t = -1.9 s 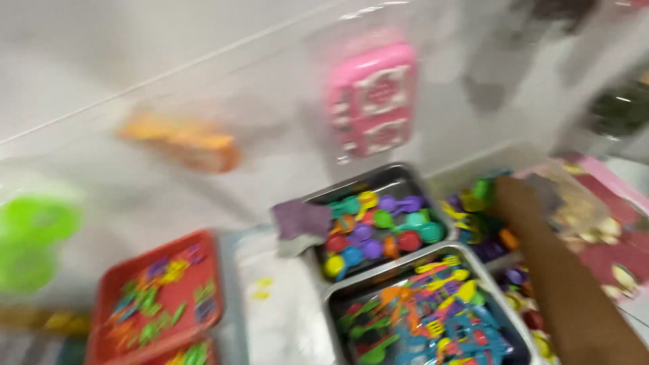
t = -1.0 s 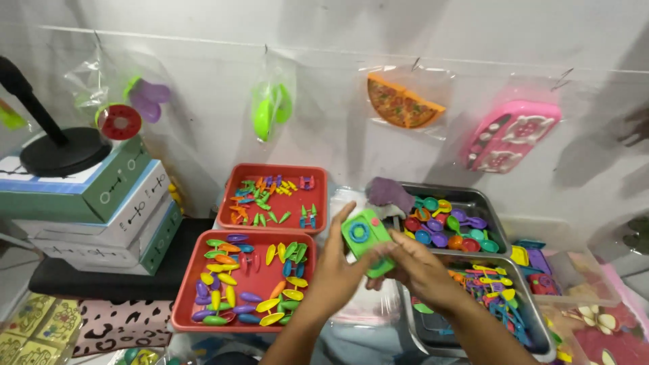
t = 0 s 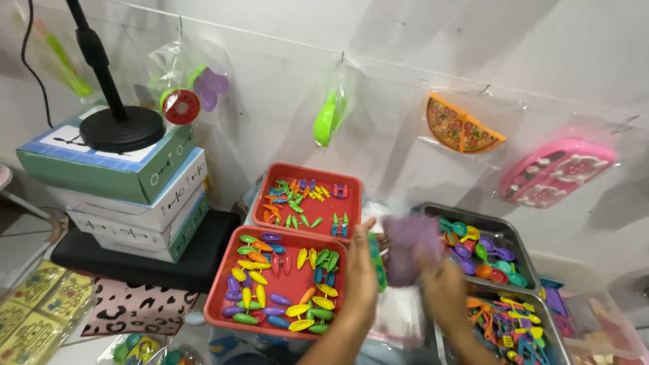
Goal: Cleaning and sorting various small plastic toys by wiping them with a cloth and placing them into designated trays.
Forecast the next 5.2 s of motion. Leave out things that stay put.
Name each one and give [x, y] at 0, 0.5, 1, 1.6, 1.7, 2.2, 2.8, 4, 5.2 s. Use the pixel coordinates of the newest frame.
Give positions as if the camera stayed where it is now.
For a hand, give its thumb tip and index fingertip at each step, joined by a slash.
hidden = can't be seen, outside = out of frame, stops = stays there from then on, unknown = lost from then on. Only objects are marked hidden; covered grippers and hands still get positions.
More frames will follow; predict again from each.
small green toy stove: [377, 262] [381, 256] [384, 250] [397, 252] [395, 252] [388, 248] [376, 259] [389, 244] hidden
purple and grey cloth: [411, 248] [375, 282] [349, 294] [355, 293] [358, 280] [340, 293] [337, 297] [353, 295] [356, 310]
left hand: [355, 232]/[374, 218] [368, 248]/[396, 224] [367, 250]/[391, 229] [363, 247]/[398, 233] [370, 245]/[398, 234] [357, 246]/[395, 230] [356, 242]/[384, 220] [363, 235]/[397, 219] [419, 261]/[424, 245]
right hand: [422, 260]/[415, 246] [409, 320]/[400, 272] [411, 327]/[397, 278] [412, 327]/[400, 272] [414, 322]/[402, 266] [421, 325]/[407, 276] [413, 329]/[402, 269] [395, 328]/[400, 276] [402, 336]/[427, 268]

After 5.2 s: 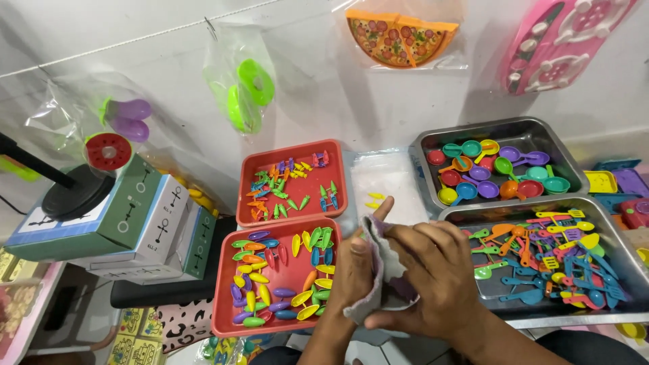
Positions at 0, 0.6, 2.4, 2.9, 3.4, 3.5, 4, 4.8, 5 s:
small green toy stove: hidden [351, 230] [382, 228] [388, 226] [409, 205] [404, 212] [372, 270] [348, 215] [381, 267]
purple and grey cloth: [380, 272] [360, 283] [402, 226] [410, 224] [433, 202] [435, 211] [384, 225] [369, 238] [389, 219]
left hand: [355, 242]/[389, 204] [315, 228]/[363, 195] unknown
right hand: [359, 328]/[381, 238] [348, 347]/[369, 278] [412, 249]/[417, 233] [419, 248]/[427, 232] [437, 231]/[448, 229] [435, 241]/[442, 237] [383, 276]/[373, 229] [387, 293]/[362, 254] [395, 270]/[379, 224]

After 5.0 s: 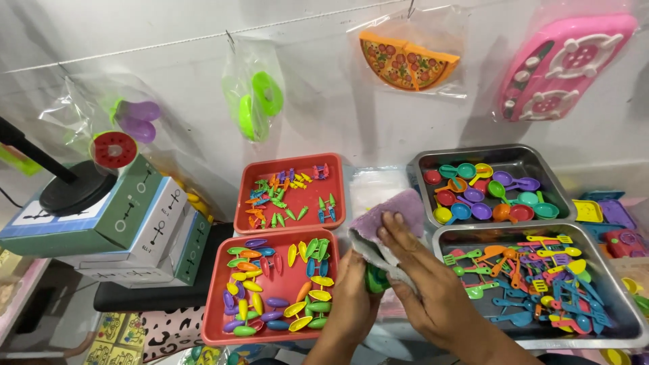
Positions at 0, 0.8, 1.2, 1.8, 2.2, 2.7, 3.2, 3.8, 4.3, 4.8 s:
small green toy stove: [376, 279] [357, 250] [329, 233] [349, 249] [362, 259] [352, 230] [337, 242] [374, 240] [349, 241] [366, 236]
purple and grey cloth: [387, 231] [380, 241] [356, 262] [383, 249] [392, 247] [370, 255] [378, 254] [404, 256] [443, 234] [389, 251]
left hand: [356, 251]/[374, 237] [354, 245]/[365, 212] [303, 234]/[323, 200] [356, 263]/[385, 271] [350, 241]/[371, 243] [345, 241]/[369, 221] [310, 234]/[344, 223] [363, 247]/[363, 219] [328, 233]/[344, 203] [347, 246]/[374, 212]
right hand: [391, 281]/[377, 235] [388, 293]/[369, 247] [376, 323]/[354, 284] [383, 305]/[382, 288] [398, 285]/[386, 261] [388, 301]/[373, 258] [409, 285]/[388, 270] [382, 276]/[385, 259] [445, 238]/[443, 226] [394, 292]/[377, 262]

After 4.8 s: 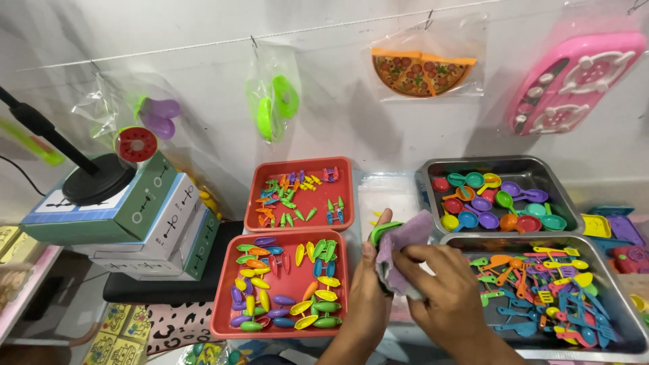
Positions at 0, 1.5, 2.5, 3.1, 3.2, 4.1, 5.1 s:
small green toy stove: [382, 235] [383, 250] [385, 237] [392, 233] [391, 236] [401, 240] [400, 238]
purple and grey cloth: [403, 251] [399, 250] [402, 265] [404, 269] [403, 269] [414, 266] [408, 271]
left hand: [364, 243]/[390, 213] [374, 244]/[394, 226] [367, 238]/[386, 258] [368, 239]/[395, 236] [376, 240]/[401, 222] [380, 252]/[406, 252] [381, 245]/[406, 238]
right hand: [406, 292]/[391, 262] [411, 275]/[398, 249] [410, 287]/[391, 257] [412, 303]/[396, 265] [412, 295]/[397, 261] [419, 288]/[409, 259] [417, 286]/[403, 264]

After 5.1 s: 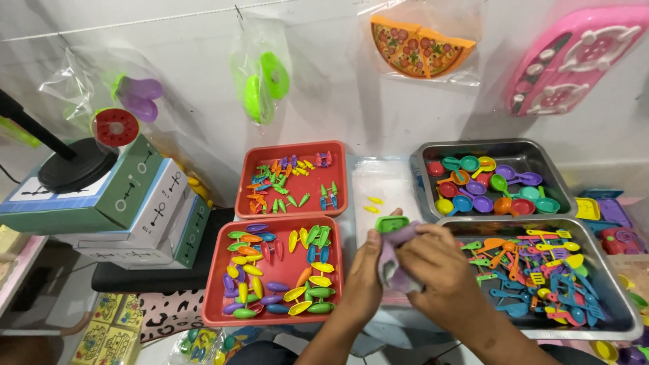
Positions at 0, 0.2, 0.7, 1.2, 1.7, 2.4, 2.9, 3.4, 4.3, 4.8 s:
small green toy stove: [391, 225] [366, 234] [365, 225] [367, 235] [358, 231] [374, 238] [374, 244] [384, 254] [373, 254] [401, 236]
purple and grey cloth: [399, 259] [395, 248] [386, 256] [408, 262] [385, 262] [399, 243] [398, 242] [403, 247] [410, 255] [441, 238]
left hand: [371, 233]/[397, 225] [342, 226]/[373, 210] [344, 226]/[375, 200] [339, 227]/[379, 200] [329, 223]/[371, 200] [359, 226]/[386, 206] [362, 228]/[387, 227] [373, 243]/[392, 246] [394, 277]/[389, 211] [392, 255]/[372, 205]
right hand: [408, 274]/[394, 252] [405, 280]/[391, 254] [400, 288]/[380, 252] [410, 261]/[398, 245] [401, 289]/[379, 253] [414, 265]/[389, 235] [414, 264]/[394, 231] [413, 272]/[396, 242] [410, 277]/[400, 234] [427, 256]/[427, 219]

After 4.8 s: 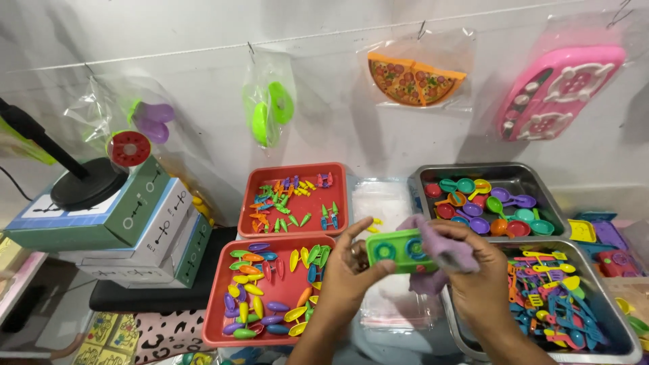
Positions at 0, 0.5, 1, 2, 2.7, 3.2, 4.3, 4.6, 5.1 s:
small green toy stove: [400, 251] [370, 273] [397, 251] [392, 261] [397, 267] [409, 271] [371, 254] [361, 239] [363, 290]
purple and grey cloth: [438, 253] [405, 283] [429, 254] [429, 258] [445, 240] [433, 240] [473, 231] [397, 283] [392, 277]
left hand: [392, 270]/[372, 221] [381, 289]/[382, 226] [402, 265]/[400, 241] [403, 285]/[401, 236] [400, 265]/[390, 237] [397, 267]/[402, 233] [351, 237]/[367, 212] [356, 243]/[370, 220] [374, 256]/[386, 240]
right hand: [425, 271]/[425, 234] [414, 296]/[385, 262] [424, 272]/[420, 234] [422, 274]/[423, 240] [455, 234]/[451, 230] [429, 242]/[420, 241] [463, 247]/[473, 231] [407, 299]/[388, 262] [418, 295]/[385, 286]

